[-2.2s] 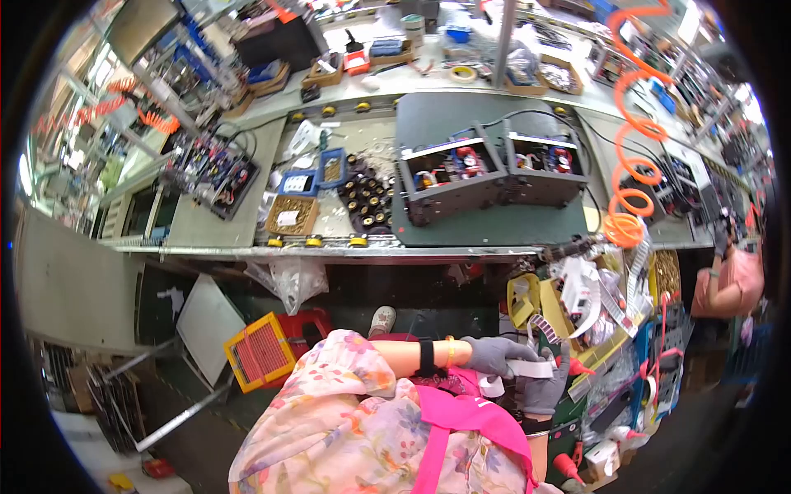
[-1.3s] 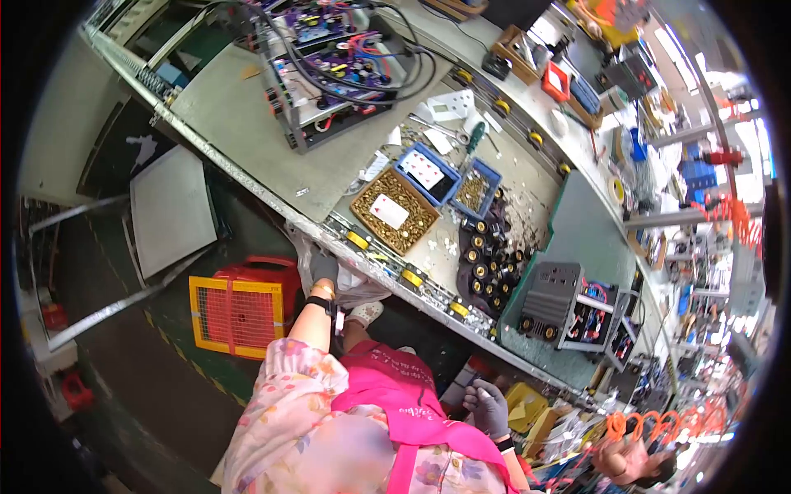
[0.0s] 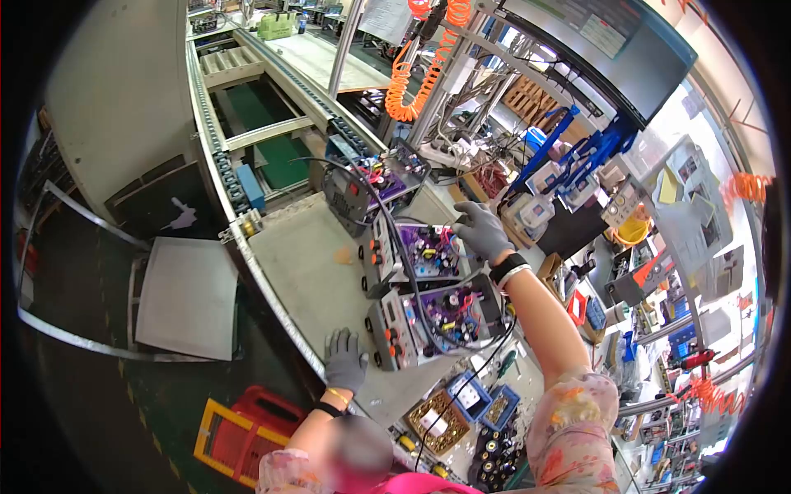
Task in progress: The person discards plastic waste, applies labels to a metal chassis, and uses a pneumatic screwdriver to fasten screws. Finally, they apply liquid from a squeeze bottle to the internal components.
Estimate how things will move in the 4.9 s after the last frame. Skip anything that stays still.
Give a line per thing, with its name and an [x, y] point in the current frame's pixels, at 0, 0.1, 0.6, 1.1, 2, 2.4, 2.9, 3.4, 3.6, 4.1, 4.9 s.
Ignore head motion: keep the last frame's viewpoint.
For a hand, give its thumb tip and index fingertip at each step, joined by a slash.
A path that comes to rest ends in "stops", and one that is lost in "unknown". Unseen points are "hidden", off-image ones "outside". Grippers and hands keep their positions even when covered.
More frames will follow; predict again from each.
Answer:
clear plastic bag: hidden hidden hidden hidden hidden hidden hidden hidden hidden [379, 454] [402, 487]
chassis with purple circuit board: [374, 183] [374, 183] [376, 176] [407, 188] [494, 174] [494, 174] [494, 174] [413, 158] [394, 160] hidden hidden
grey pallet carrying chassis units: [340, 290] [340, 290] [340, 290] [340, 290] [355, 281] [349, 281] [341, 269] [327, 223] [322, 212] [304, 211] [304, 211]
left hand: [366, 355]/[354, 335] [369, 354]/[356, 334] [372, 350]/[358, 331] [372, 349]/[360, 331] [370, 355]/[358, 333] [396, 420]/[386, 393] [377, 380]/[373, 365] [315, 317]/[321, 301] [299, 295]/[305, 277] [344, 437]/[335, 429] [363, 492]/[357, 491]
right hand: [456, 228]/[460, 207] [448, 209]/[451, 186] [426, 172]/[428, 160] [448, 208]/[451, 203] [489, 368]/[511, 351] [433, 372]/[461, 345] [408, 339]/[429, 310] [417, 447]/[411, 436] [411, 466]/[408, 462] [392, 480]/[389, 469] outside/[393, 477]

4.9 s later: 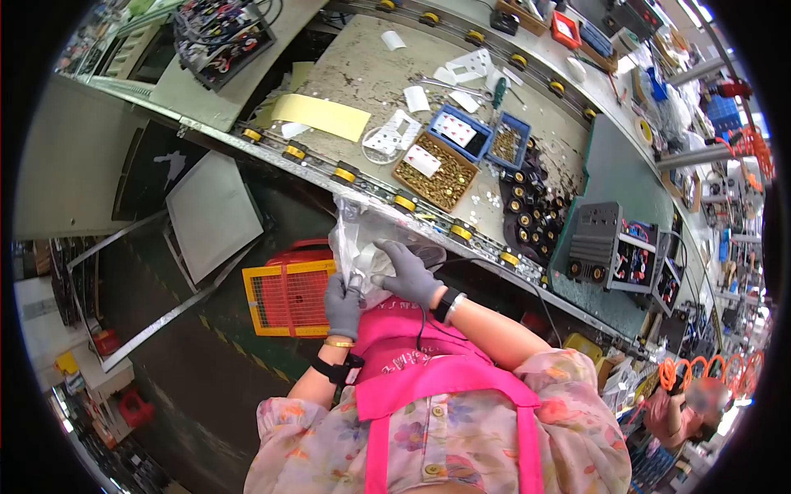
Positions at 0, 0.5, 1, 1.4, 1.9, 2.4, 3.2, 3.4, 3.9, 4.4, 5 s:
clear plastic bag: [377, 247] [347, 251] [366, 258] [378, 260] [375, 259] [380, 255] [383, 257] [380, 257] [378, 259] [381, 263] [372, 262]
wad of white paper waste: [368, 266] [341, 272] [347, 274] [369, 273] [365, 276] [364, 272] [368, 275] [365, 275] [363, 271] [367, 276] [359, 265]
left hand: [358, 277]/[355, 279] [387, 268]/[387, 261] [332, 295]/[318, 284] [363, 304]/[357, 293] [353, 301]/[346, 292] [366, 306]/[370, 296] [361, 304]/[357, 292] [355, 302]/[351, 296] [357, 301]/[353, 301] [345, 296]/[347, 293] [346, 300]/[347, 294]
right hand: [381, 273]/[379, 244] [336, 273]/[335, 255] [355, 277]/[355, 268] [369, 268]/[365, 267] [368, 275]/[364, 275] [364, 270]/[361, 278] [371, 284]/[368, 284] [368, 280]/[366, 276] [365, 280]/[363, 279] [374, 284]/[372, 285] [366, 283]/[363, 281]

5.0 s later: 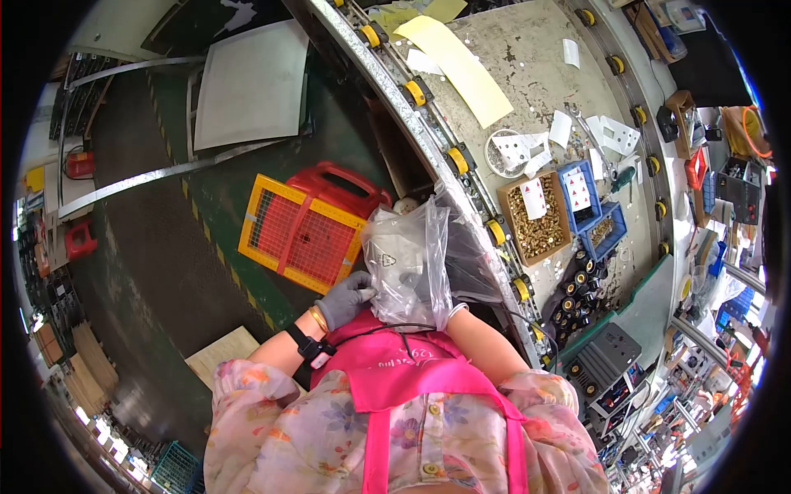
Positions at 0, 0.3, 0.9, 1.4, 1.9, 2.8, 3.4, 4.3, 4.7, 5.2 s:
clear plastic bag: [420, 262] [415, 254] [416, 262] [433, 236] [421, 246] [423, 244] [422, 245] [425, 249] [429, 247] [419, 226]
wad of white paper waste: [400, 253] [435, 257] [477, 269] [547, 179] [443, 11] [404, 2] stops
yellow backing sheet: [457, 68] [457, 68] [457, 68] [457, 68] [457, 68] [457, 68] [457, 68] [427, 23] [412, 26] [414, 27]
left hand: [374, 292]/[378, 285] [356, 294]/[358, 289] [356, 259]/[354, 256] [352, 249]/[348, 248] [354, 290]/[350, 288] [358, 282]/[354, 281] [359, 293]/[355, 292] [359, 294]/[356, 292] [360, 289]/[356, 288] [343, 260]/[345, 259]
right hand: [398, 276]/[394, 270] [447, 271]/[448, 255] [521, 291]/[520, 250] [594, 167]/[581, 136] outside [474, 87]/[474, 63] outside [431, 19]/outside [423, 43]/[431, 32] [442, 83]/[434, 67]

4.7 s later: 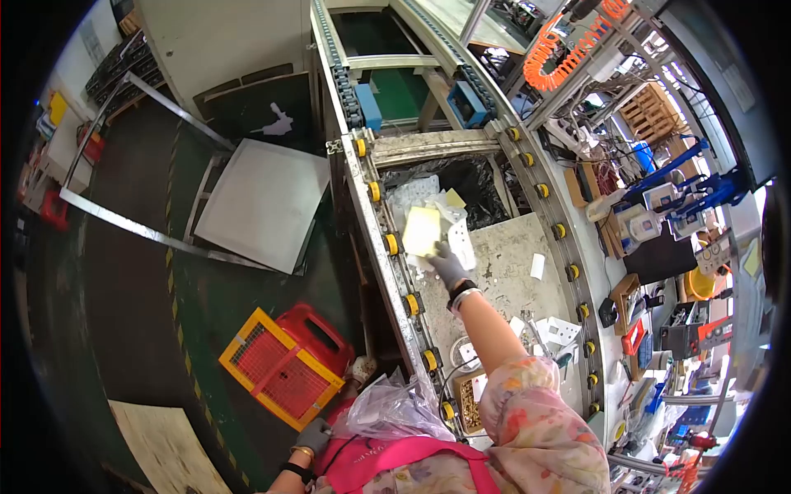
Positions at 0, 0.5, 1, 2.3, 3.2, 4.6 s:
clear plastic bag: [393, 411] [383, 388] [360, 391] [380, 411] [377, 417] [372, 412]
left hand: [331, 432]/[327, 429] [316, 404]/[317, 402] [318, 398]/[319, 392] [319, 445]/[324, 442] [315, 429]/[320, 428] [308, 424]/[312, 424]
right hand: [427, 255]/[435, 243] [442, 328]/[439, 310] [383, 407]/[375, 393] [371, 421]/[370, 411] [392, 445]/[380, 439] [373, 444]/[374, 436]

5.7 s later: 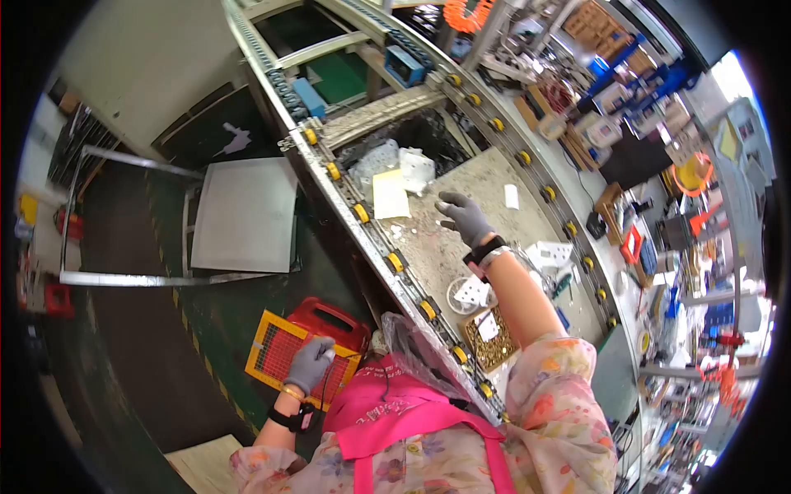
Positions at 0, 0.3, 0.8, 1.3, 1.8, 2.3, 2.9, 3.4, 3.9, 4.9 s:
open dark metal chassis: [622, 447] [622, 447] [622, 447] [622, 447] [598, 462] [598, 448] [620, 411] [632, 395] [612, 363] [612, 363]
open dark metal chassis: hidden hidden [601, 458] [601, 458] [601, 458] [601, 458] [601, 455] [584, 454] [586, 449] [569, 423]
dark green pallet: [615, 383] [615, 383] [615, 383] [615, 383] [615, 383] [615, 383] [615, 383] [615, 383] [580, 416] [577, 411]
handful of white paper scraps: [417, 169] [457, 173] hidden hidden hidden hidden hidden hidden hidden hidden
left hand: [331, 352]/[331, 343] [408, 330]/[412, 322] [509, 430]/[515, 427] outside/[554, 491] [577, 472]/[586, 468] [568, 463]/[581, 458] [603, 423]/[612, 422] [620, 411]/[629, 411] [538, 414]/[532, 403] [579, 409]/[582, 395]
right hand: [440, 204]/[440, 196] [593, 345]/[588, 329] outside outside outside [581, 488]/[586, 484] [591, 471]/[597, 465] [573, 471]/[576, 469] [575, 466]/[579, 463] [558, 444]/[565, 438]

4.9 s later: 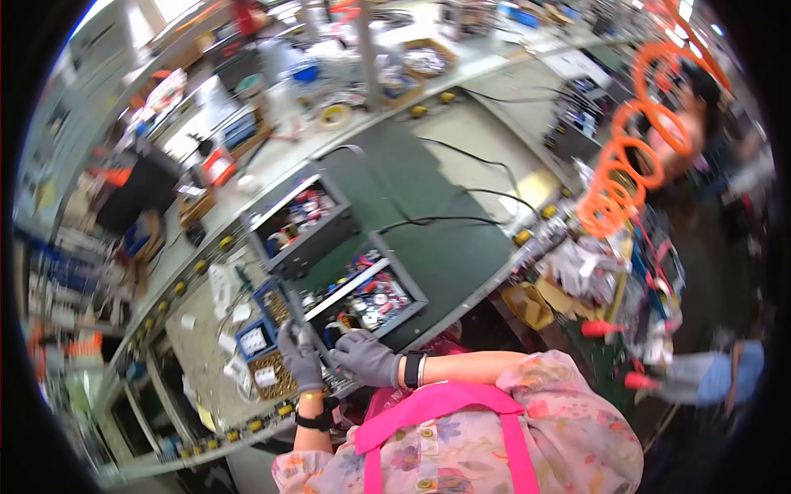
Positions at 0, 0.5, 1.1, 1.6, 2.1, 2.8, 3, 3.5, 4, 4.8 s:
dark green pallet: [389, 241] [411, 246] stops
long strip of labels: [570, 308] [570, 308] [558, 314] [596, 334] [590, 326] [601, 311] [601, 311] [601, 306] [606, 308] [577, 307]
left hand: [302, 333]/[290, 323] [462, 346]/[458, 327] [549, 361]/[556, 341] [575, 369]/[589, 331] [593, 333]/[588, 295] [582, 350]/[584, 334] [580, 351]/[586, 337] [578, 352]/[584, 337] [586, 354]/[588, 335] [558, 349]/[555, 327]
right hand: [342, 369]/[335, 359] [518, 320]/[520, 313] [548, 332]/[548, 328] [594, 331]/[592, 326] [578, 355]/[570, 351] [597, 345]/[597, 332] [592, 350]/[594, 338] [591, 353]/[596, 343] [593, 349]/[604, 333] [586, 343]/[594, 329]

